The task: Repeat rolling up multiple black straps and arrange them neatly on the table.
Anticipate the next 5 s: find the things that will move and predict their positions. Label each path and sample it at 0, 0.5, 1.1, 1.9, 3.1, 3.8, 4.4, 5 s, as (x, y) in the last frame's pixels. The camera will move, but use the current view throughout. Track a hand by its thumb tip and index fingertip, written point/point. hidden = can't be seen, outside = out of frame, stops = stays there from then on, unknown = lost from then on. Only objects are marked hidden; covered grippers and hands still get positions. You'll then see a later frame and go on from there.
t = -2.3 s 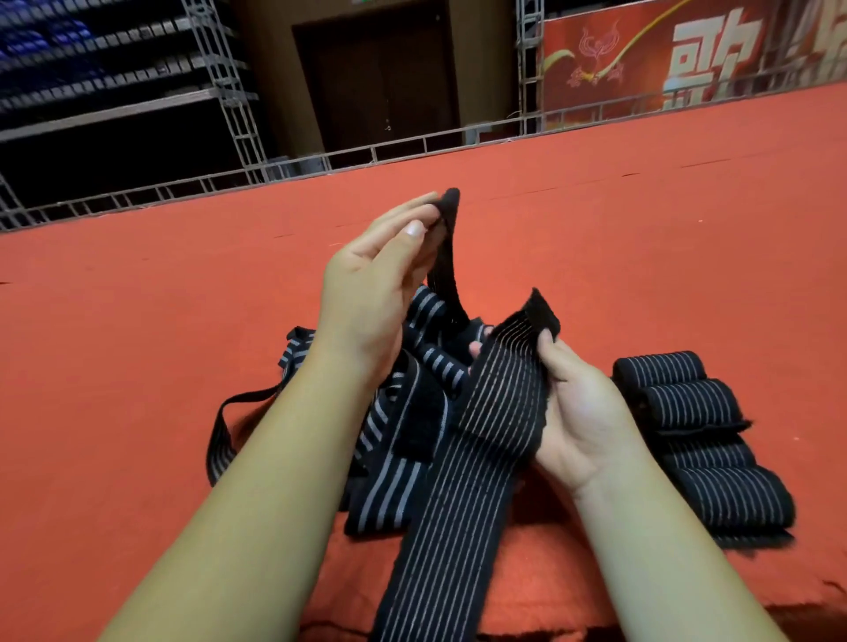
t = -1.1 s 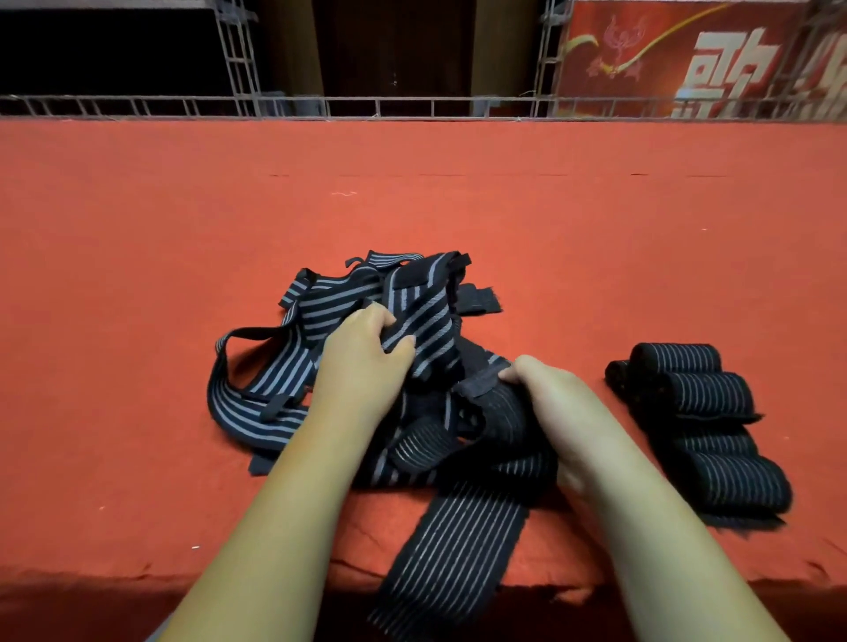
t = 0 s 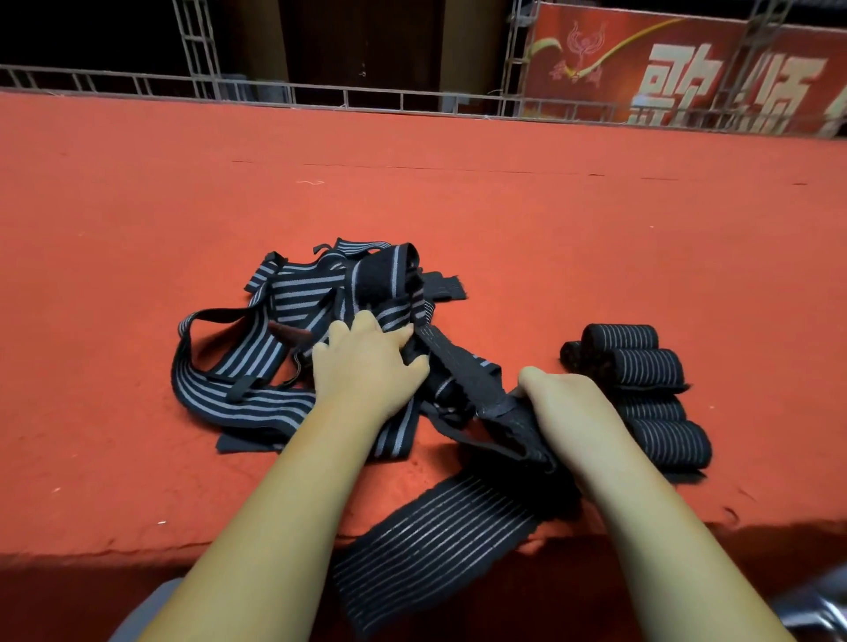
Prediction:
black pinstriped strap pair: (496, 470) (535, 494) (543, 499) (444, 475) (429, 482) (411, 469) (384, 451) (384, 473)
left hand: (424, 351)/(411, 324) (418, 349)/(406, 310) (495, 428)/(482, 412) (401, 338)/(404, 333) (399, 384)/(437, 370) (391, 349)/(422, 347) (340, 309)/(367, 316) (345, 328)/(368, 341)
right hand: (521, 375)/(519, 417) (559, 418)/(570, 457) (554, 426)/(578, 464) (475, 421)/(448, 416) (453, 390)/(430, 398) (443, 370)/(439, 396) (369, 519)/(337, 506) (369, 465)/(353, 472)

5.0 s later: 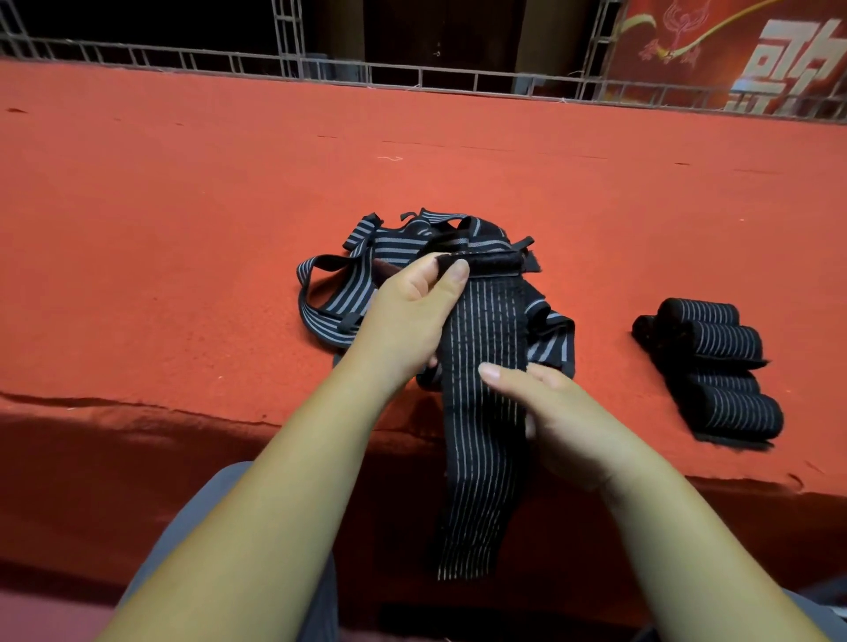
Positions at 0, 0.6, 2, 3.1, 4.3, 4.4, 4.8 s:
black pinstriped strap pair: (483, 384) (497, 402) (502, 408) (503, 403) (505, 401) (505, 402) (512, 397)
left hand: (461, 265)/(478, 277) (492, 291)/(504, 309) (501, 341)/(510, 317) (502, 319)/(509, 319) (504, 315)/(508, 327) (503, 317)/(500, 315) (501, 314)/(501, 302)
right hand: (472, 374)/(456, 382) (516, 336)/(505, 360) (536, 324)/(530, 325) (540, 323)/(530, 317) (545, 319)/(522, 316) (550, 321)/(524, 312) (551, 331)/(530, 307)

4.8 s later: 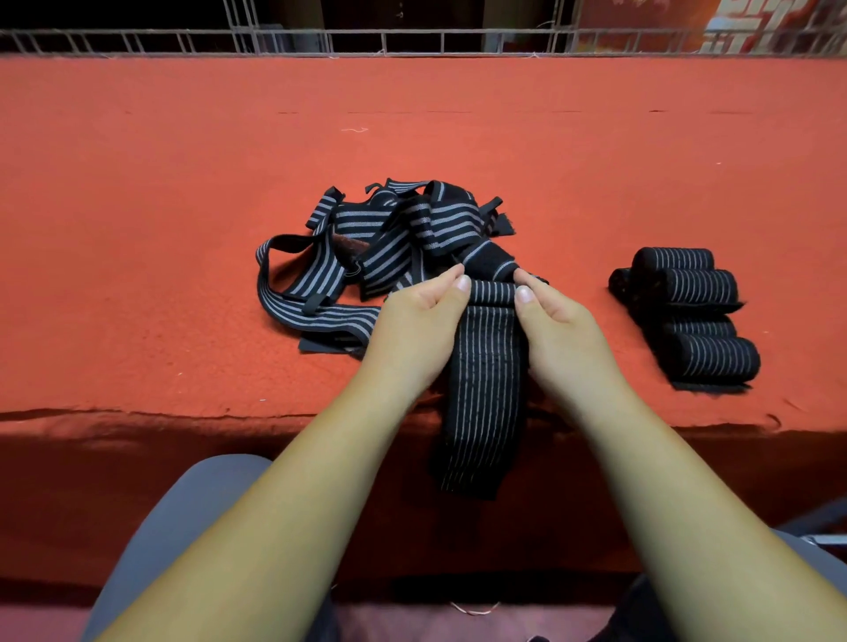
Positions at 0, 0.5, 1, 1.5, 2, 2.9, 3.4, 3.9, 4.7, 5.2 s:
black pinstriped strap pair: (484, 364) (484, 362) (487, 361) (489, 356) (486, 353) (487, 351) (493, 344) (482, 319) (500, 330) (500, 321)
left hand: (466, 279)/(467, 266) (467, 306)/(483, 278) (471, 291)/(481, 279) (472, 281)/(495, 283) (464, 296)/(462, 283) (465, 302)/(466, 276) (473, 290)/(481, 282) (460, 287)/(451, 257) (479, 289)/(484, 263) (475, 303)/(475, 268)
right hand: (520, 292)/(496, 269) (519, 280)/(496, 289) (518, 272)/(490, 280) (525, 281)/(493, 282) (518, 294)/(499, 272) (507, 294)/(494, 275) (517, 293)/(509, 271) (488, 307)/(469, 311) (504, 288)/(513, 270) (521, 273)/(505, 275)

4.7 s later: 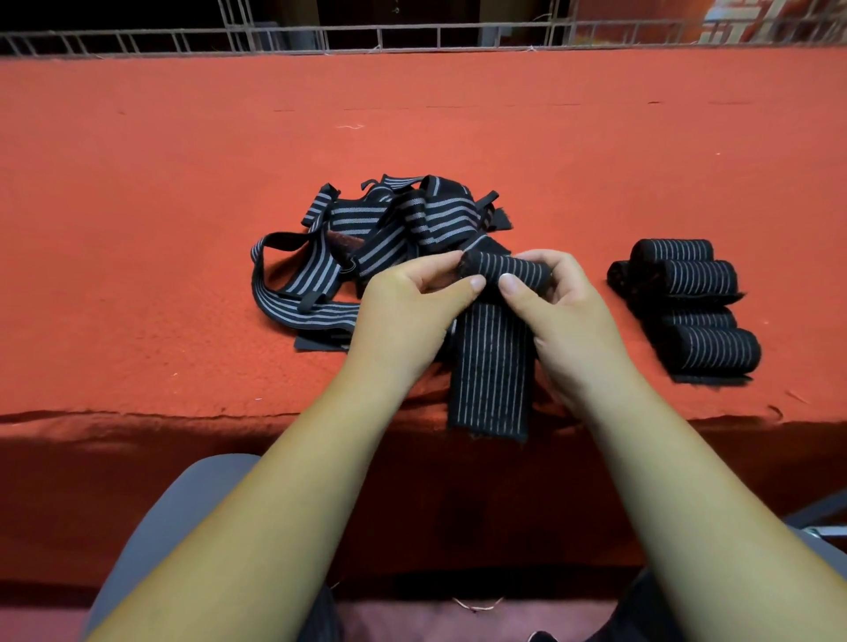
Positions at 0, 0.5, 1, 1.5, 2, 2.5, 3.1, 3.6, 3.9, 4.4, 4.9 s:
black pinstriped strap pair: (496, 324) (497, 316) (497, 321) (497, 324) (501, 312) (504, 309) (509, 294) (616, 280) (691, 282) (719, 308) (710, 304)
left hand: (475, 283)/(479, 257) (471, 298)/(470, 262) (482, 291)/(467, 276) (477, 279)/(468, 272) (480, 306)/(477, 264) (491, 294)/(487, 285) (489, 314)/(490, 288) (588, 318)/(602, 251) (668, 312)/(677, 255) (695, 334)/(694, 296) (690, 328)/(675, 284)
right hand: (500, 282)/(509, 264) (517, 267)/(501, 269) (529, 264)/(496, 272) (531, 268)/(506, 276) (533, 254)/(503, 272) (526, 274)/(506, 266) (532, 293)/(513, 269) (644, 275)/(633, 252) (726, 273)/(711, 252) (763, 299)/(743, 283) (752, 292)/(754, 277)

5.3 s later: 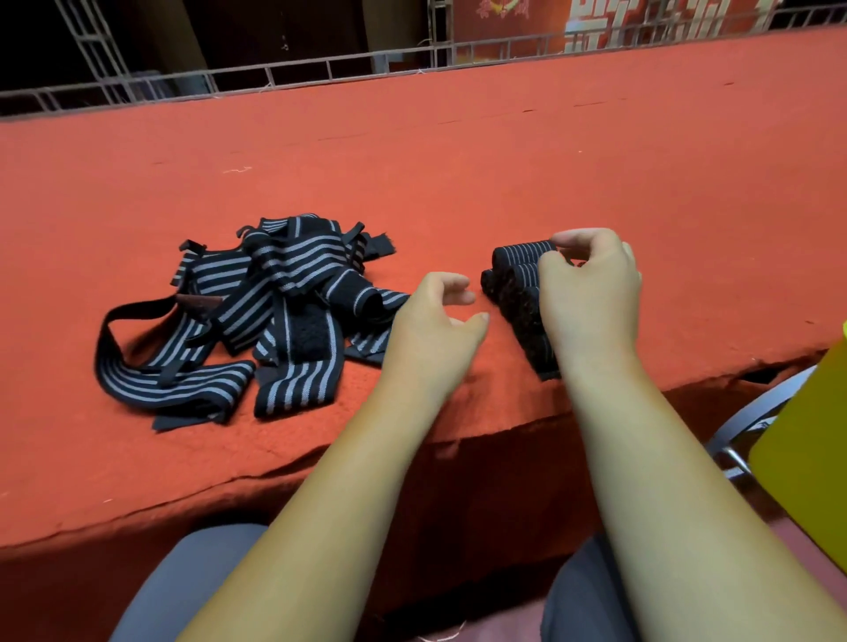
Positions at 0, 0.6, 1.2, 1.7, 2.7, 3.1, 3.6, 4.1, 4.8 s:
black pinstriped strap: hidden (362, 237) (382, 234) (384, 221) (283, 272) (243, 302) (402, 367) (332, 405) (343, 390)
left hand: (482, 315)/(467, 282) (372, 275)/(379, 265) (388, 268)/(384, 263) (378, 230)/(380, 220) (234, 243)/(201, 213) (152, 225)/(134, 239) (227, 367)/(247, 403) (196, 349)/(217, 294) (232, 320)/(242, 318)
right hand: (561, 259)/(555, 236) (435, 266)/(415, 255) (424, 291)/(409, 268) (425, 283)/(416, 260) (311, 288)/(316, 280) (304, 327)/(311, 319) (335, 285)/(332, 292) (312, 327)/(298, 314) (333, 288)/(318, 287)

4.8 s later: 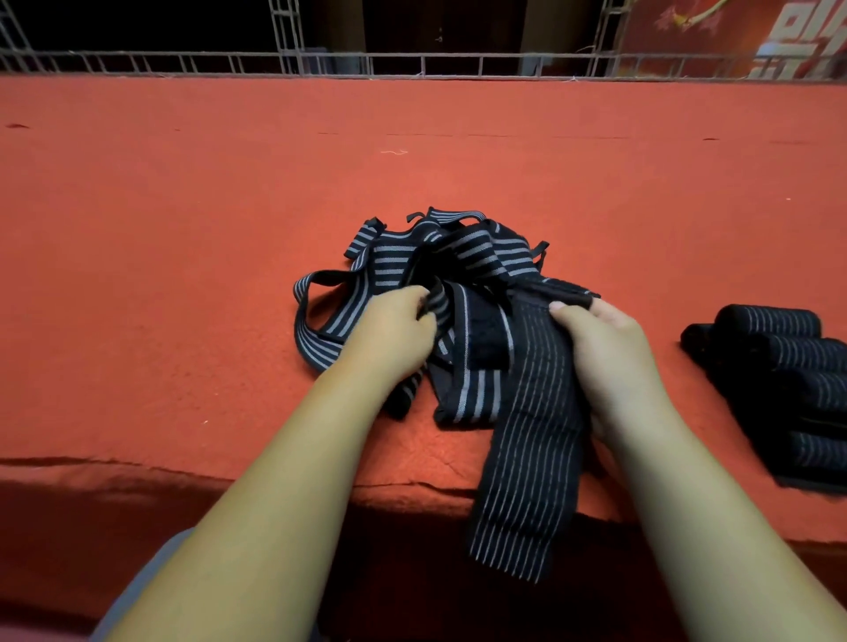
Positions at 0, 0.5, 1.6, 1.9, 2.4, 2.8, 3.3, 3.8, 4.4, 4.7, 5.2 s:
black pinstriped strap: (536, 424) (555, 424) (553, 432) (562, 440) (568, 428) (564, 413) (545, 422) (548, 421) stops
left hand: (426, 314)/(431, 312) (516, 355)/(516, 316) (517, 364)/(497, 326) (464, 302)/(469, 287) (503, 309)/(514, 323) (511, 268)/(523, 250) (489, 283)/(499, 254) (431, 278)/(469, 207) (455, 314)/(505, 321) (458, 290)/(458, 294) (448, 286)/(464, 290)
right hand: (551, 311)/(533, 305) (603, 305)/(593, 306) (591, 314)/(564, 328) (613, 323)/(588, 327) (635, 306)/(613, 306) (625, 276)/(608, 292) (578, 295)/(564, 313) (578, 295)/(562, 309) (602, 287)/(589, 305) (579, 284)/(578, 311) (586, 288)/(583, 315)

